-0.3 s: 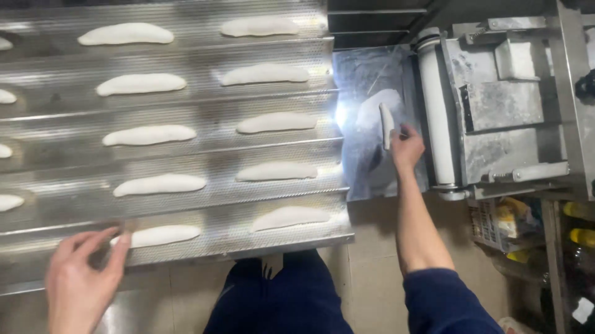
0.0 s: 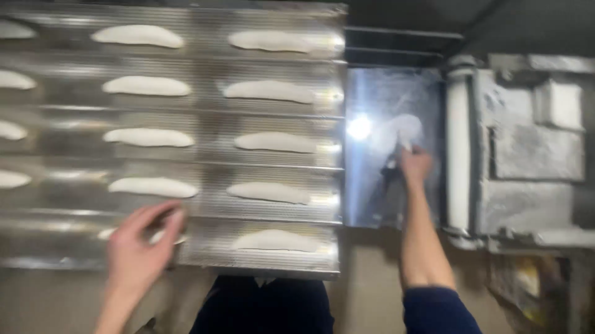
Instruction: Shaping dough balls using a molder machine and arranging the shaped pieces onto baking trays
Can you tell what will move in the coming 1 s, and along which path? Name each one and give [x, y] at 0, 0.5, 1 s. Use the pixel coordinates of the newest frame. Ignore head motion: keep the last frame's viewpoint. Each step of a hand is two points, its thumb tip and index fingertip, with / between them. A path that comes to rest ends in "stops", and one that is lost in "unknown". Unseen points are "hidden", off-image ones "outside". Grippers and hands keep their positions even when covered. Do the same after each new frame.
elongated white dough piece: [405, 144] [124, 227] [12, 214]
left hand: [184, 217]/[183, 206] [82, 223]/[105, 205] outside
right hand: [402, 148]/[408, 146] [130, 240]/[132, 202] [14, 243]/[6, 227]

